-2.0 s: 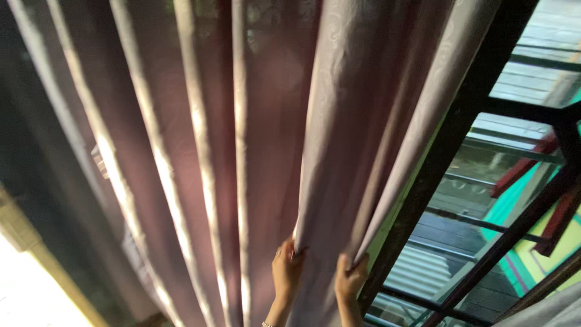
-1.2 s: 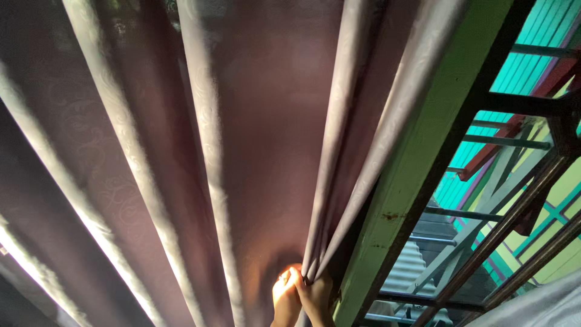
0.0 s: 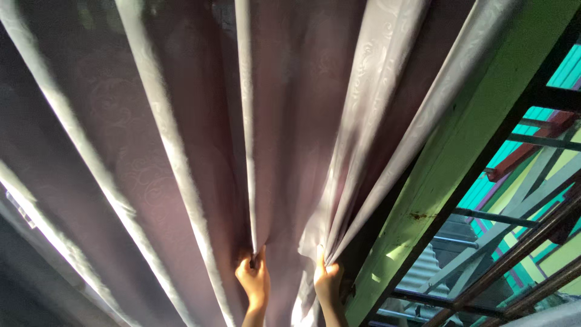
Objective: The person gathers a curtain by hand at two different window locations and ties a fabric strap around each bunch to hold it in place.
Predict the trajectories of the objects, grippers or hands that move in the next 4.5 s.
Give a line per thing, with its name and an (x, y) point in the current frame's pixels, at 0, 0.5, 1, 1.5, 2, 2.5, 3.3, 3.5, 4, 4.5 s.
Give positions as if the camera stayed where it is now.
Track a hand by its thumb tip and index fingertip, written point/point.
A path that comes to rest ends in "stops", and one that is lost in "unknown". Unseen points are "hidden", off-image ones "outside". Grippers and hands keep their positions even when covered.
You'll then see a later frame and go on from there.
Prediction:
mauve patterned curtain: (254, 163) (247, 165) (237, 165) (235, 167) (242, 174) (247, 168) (263, 165) (265, 164) (286, 166) (290, 162)
left hand: (262, 248)/(261, 261) (283, 259)/(287, 254) (276, 258)/(280, 253) (291, 272)/(293, 264) (271, 259)/(224, 244) (312, 266)/(305, 257) (287, 267)/(273, 245) (299, 277)/(295, 260) (292, 276)/(248, 265) (310, 278)/(299, 254)
right hand: (319, 252)/(316, 272) (303, 262)/(302, 261) (307, 254)/(306, 249) (287, 262)/(292, 262) (304, 270)/(302, 254) (303, 260)/(300, 254) (305, 270)/(304, 264) (303, 273)/(302, 281) (321, 274)/(318, 271) (290, 280)/(301, 262)

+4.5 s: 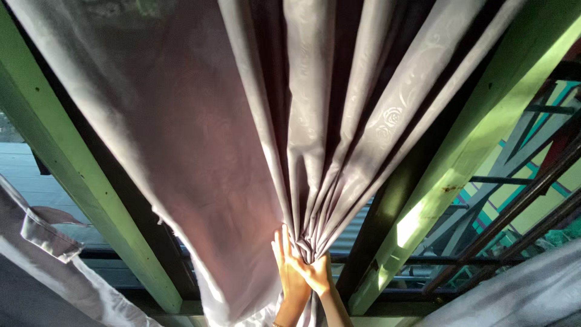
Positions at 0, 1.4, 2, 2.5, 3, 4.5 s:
mauve patterned curtain: (277, 141) (293, 132) (306, 131) (309, 126) (299, 130) (297, 125)
left hand: (310, 253)/(297, 232) (296, 268)/(302, 270) (279, 234)/(283, 234) (294, 244)/(294, 236) (285, 239)/(277, 228) (302, 239)/(300, 235)
right hand: (292, 259)/(299, 239) (294, 251)/(292, 248) (298, 247)/(299, 243) (311, 244)/(303, 242) (292, 249)/(290, 247) (295, 256)/(293, 237)

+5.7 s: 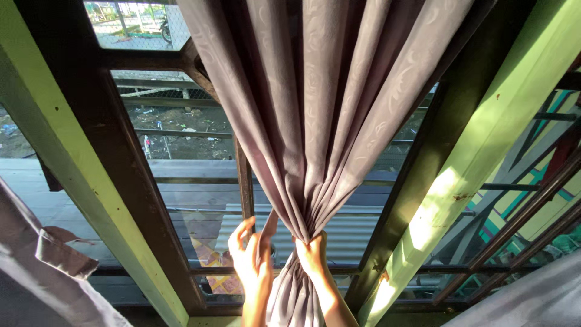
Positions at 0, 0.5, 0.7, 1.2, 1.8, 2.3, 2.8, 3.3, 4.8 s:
mauve patterned curtain: (309, 127) (304, 129) (297, 130) (284, 126) (267, 135) (241, 138) (237, 130) (235, 134) (241, 146)
mauve fabric tie strap: (268, 232) (310, 236) (309, 236) (299, 239) (303, 246) (284, 280) (280, 249) (271, 246) (265, 251)
left hand: (271, 238)/(262, 227) (310, 246)/(310, 243) (303, 246)/(303, 243) (291, 245)/(293, 248) (292, 251)/(279, 237) (259, 270)/(241, 276) (258, 260)/(249, 256) (257, 273)/(246, 271) (272, 256)/(235, 263)
right hand: (297, 231)/(295, 232) (291, 239)/(291, 231) (284, 250)/(283, 242) (312, 235)/(314, 210) (298, 248)/(296, 242) (276, 272)/(281, 274) (278, 250)/(280, 237) (273, 255)/(281, 244) (282, 242)/(273, 235)

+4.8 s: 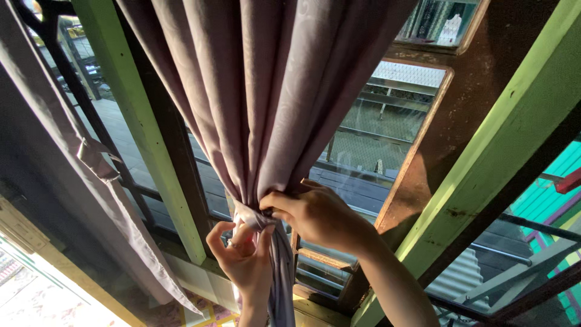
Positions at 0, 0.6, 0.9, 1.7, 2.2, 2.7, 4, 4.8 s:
mauve patterned curtain: (259, 118) (270, 115) (279, 105) (312, 113) (320, 115) (390, 137) hidden hidden
mauve fabric tie strap: (254, 216) (265, 205) (277, 191) (310, 215) (307, 215) (369, 198) hidden hidden
yellow wooden door with green trim: (45, 250) (45, 250) (45, 250) (45, 250) (45, 250) (45, 250) outside outside
left hand: (269, 228)/(234, 223) (281, 218)/(248, 218) (254, 203)/(229, 196) (290, 201)/(285, 181) (290, 220)/(280, 191) (264, 274)/(258, 240) (37, 296)/(10, 278) (8, 314)/outside
right hand: (275, 216)/(268, 206) (285, 216)/(282, 207) (300, 195)/(309, 181) (318, 223)/(329, 204) (324, 216)/(324, 211) (323, 274)/(347, 269) (21, 254)/(42, 242) (28, 317)/(20, 306)

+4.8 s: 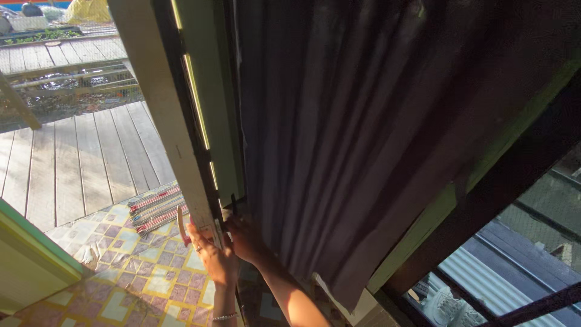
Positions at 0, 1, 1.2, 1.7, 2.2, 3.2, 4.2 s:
yellow wooden door with green trim: (168, 127) (258, 207) stops
dark mauve patterned curtain: (354, 136) (396, 155) (395, 137) (394, 126) (386, 124) (371, 122) (382, 125)
left hand: (227, 233)/(189, 226) (373, 230)/(365, 217) (390, 207)/(367, 189) (359, 204)/(353, 203) (362, 216)/(360, 216) (387, 246)/(387, 236) (388, 249)/(385, 242)
right hand: (226, 237)/(224, 227) (458, 226)/(502, 237) (443, 234)/(449, 232) (436, 231)/(437, 225) (423, 237)/(431, 224) (403, 218)/(402, 216) (407, 225)/(408, 218)

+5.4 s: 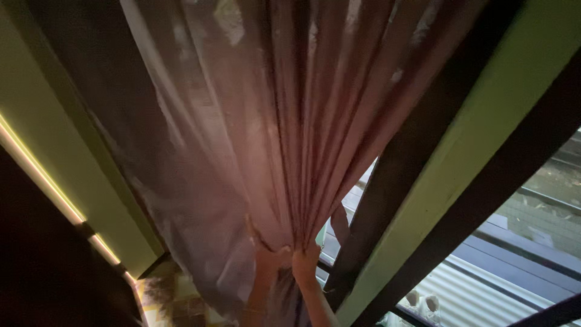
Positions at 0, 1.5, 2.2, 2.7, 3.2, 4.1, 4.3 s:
dark mauve patterned curtain: (268, 145) (290, 144) (290, 147) (300, 154) (297, 150) (300, 150) (302, 145)
left hand: (283, 237)/(261, 223) (305, 255)/(296, 240) (282, 257)/(270, 244) (305, 266)/(293, 250) (296, 266)/(280, 248) (222, 199)/(200, 194) (236, 222)/(231, 217)
right hand: (298, 234)/(298, 238) (295, 246)/(301, 244) (294, 250)/(298, 254) (294, 247)/(298, 248) (291, 249)/(296, 240) (289, 264)/(298, 249) (285, 268)/(297, 248)

